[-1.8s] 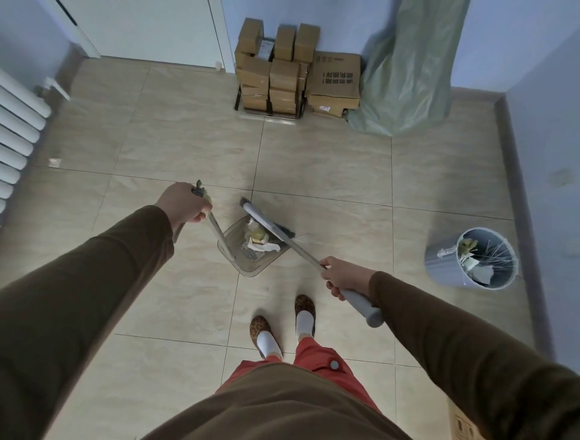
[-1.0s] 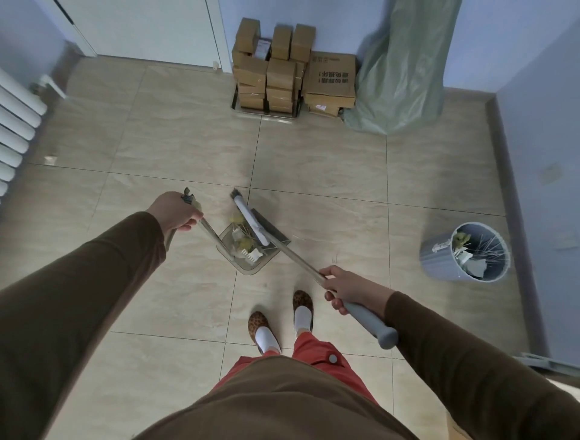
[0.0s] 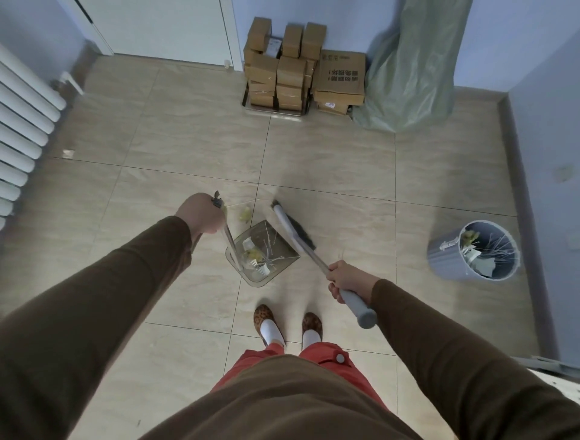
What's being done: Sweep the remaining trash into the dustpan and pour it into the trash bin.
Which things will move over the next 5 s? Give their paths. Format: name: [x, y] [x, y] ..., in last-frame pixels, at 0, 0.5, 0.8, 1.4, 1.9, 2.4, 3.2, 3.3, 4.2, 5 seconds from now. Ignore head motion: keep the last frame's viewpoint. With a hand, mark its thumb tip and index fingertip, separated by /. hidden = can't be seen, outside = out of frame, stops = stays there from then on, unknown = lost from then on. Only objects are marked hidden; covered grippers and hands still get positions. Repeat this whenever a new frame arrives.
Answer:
grey broom with metal handle: [304, 246] [327, 239] [314, 206] [304, 217] [296, 232] [297, 234] [299, 248] [292, 261] [300, 298] [330, 273]
long-handled translucent dustpan: [256, 255] [272, 261] [269, 259] [253, 256] [243, 261] [240, 270] [232, 290] [232, 291] [229, 300] [244, 285]
pile of paper scraps, peel and thin sticks: [256, 257] [268, 261] [263, 262] [241, 266] [241, 266] [241, 266] [229, 292] [229, 294] [227, 304] [243, 293]
yellow-green peel scrap: [245, 214] [245, 214] [245, 214] [252, 222] [246, 228] [241, 251] [239, 273] [239, 274] hidden [249, 271]
left hand: [220, 220]/[219, 221] [219, 235]/[219, 235] [203, 256]/[205, 258] [191, 244]/[194, 244] [184, 242]/[185, 243] [180, 255]/[180, 254] [168, 269]/[172, 265] [171, 268]/[174, 265] [190, 272]/[179, 272] [223, 241]/[219, 244]
right hand: [332, 277]/[327, 274] [370, 270]/[362, 264] [350, 234]/[343, 227] [354, 228]/[343, 233] [332, 248]/[324, 253] [329, 253]/[322, 256] [328, 272]/[320, 270] [325, 283]/[315, 284] [347, 316]/[334, 309] [366, 309]/[355, 294]

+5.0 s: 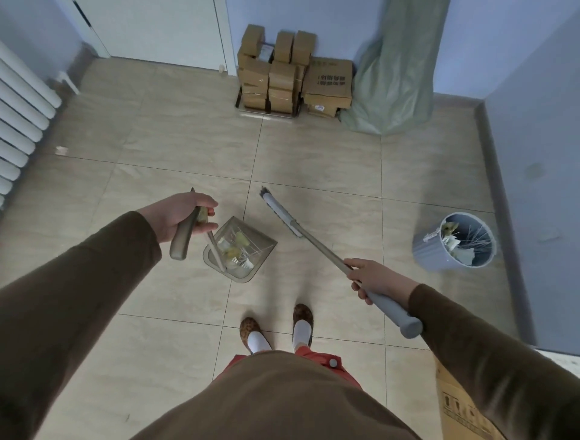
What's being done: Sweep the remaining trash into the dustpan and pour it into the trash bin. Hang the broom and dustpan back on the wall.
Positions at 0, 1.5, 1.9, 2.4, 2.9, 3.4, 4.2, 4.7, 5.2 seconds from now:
grey broom with metal handle: [317, 243] [537, 234] outside outside outside outside outside outside outside
long-handled translucent dustpan: [237, 250] [453, 247] outside outside outside outside outside outside [518, 166]
pile of paper scraps, peel and thin sticks: [237, 255] [377, 229] [459, 175] [487, 213] [464, 246] [460, 244] stops
yellow-green peel scrap: [242, 239] [454, 235] outside outside hidden hidden hidden hidden hidden
left hand: [219, 207]/[215, 212] [434, 221]/[436, 219] [515, 248]/[521, 236] [498, 323]/[509, 325] [436, 309]/[442, 308] [447, 278]/[454, 278] [429, 262]/[450, 266] [465, 230]/[480, 238] [503, 116]/[507, 124]
right hand: [350, 273]/[340, 262] [541, 296]/[534, 274] outside outside outside outside outside outside outside

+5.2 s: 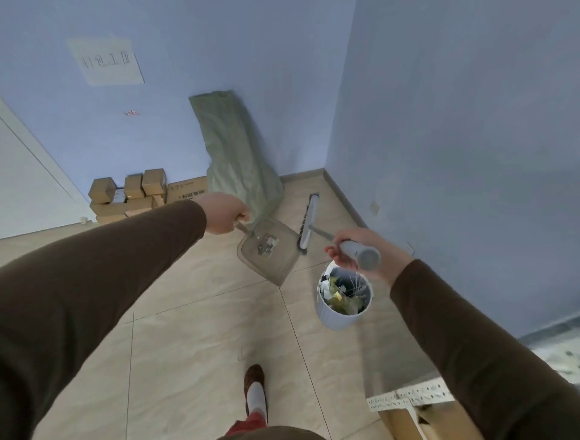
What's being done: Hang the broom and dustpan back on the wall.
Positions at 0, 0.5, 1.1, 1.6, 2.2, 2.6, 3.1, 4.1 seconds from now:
grey broom with metal handle: [323, 234] [296, 144] [362, 62] [419, 34] [436, 14] [443, 3] outside outside
long-handled translucent dustpan: [267, 248] [245, 217] [299, 137] [345, 60] [362, 13] [365, 5] outside outside
left hand: [228, 219]/[242, 220] [238, 124]/[240, 114] [298, 53]/[299, 38] outside outside outside outside outside
right hand: [332, 243]/[330, 242] [319, 78]/[299, 117] outside/[374, 9] outside outside outside outside outside

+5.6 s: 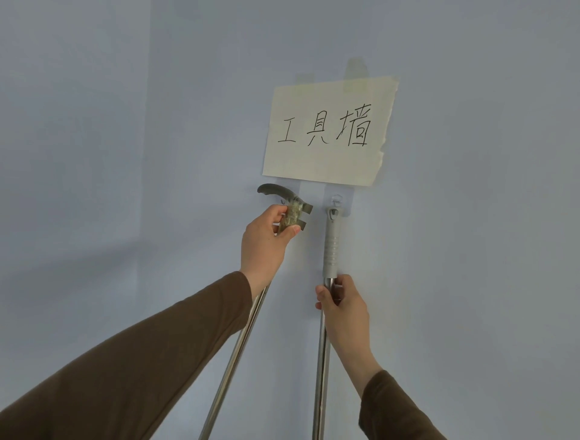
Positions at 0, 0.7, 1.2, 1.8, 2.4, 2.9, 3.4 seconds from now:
grey broom with metal handle: [323, 358] [317, 355] [317, 355] [315, 357] [312, 359] stops
long-handled translucent dustpan: [235, 358] [240, 355] [242, 354] [244, 361] [247, 362] stops
left hand: [298, 223]/[292, 210] [295, 218]/[286, 209] [295, 223]/[285, 214] [297, 233]/[285, 214] [304, 238]/[296, 227] [303, 247]/[295, 231] [302, 253]/[294, 237]
right hand: [321, 284]/[326, 282] [318, 284]/[322, 279] [317, 284]/[322, 281] [314, 291]/[321, 284] stops

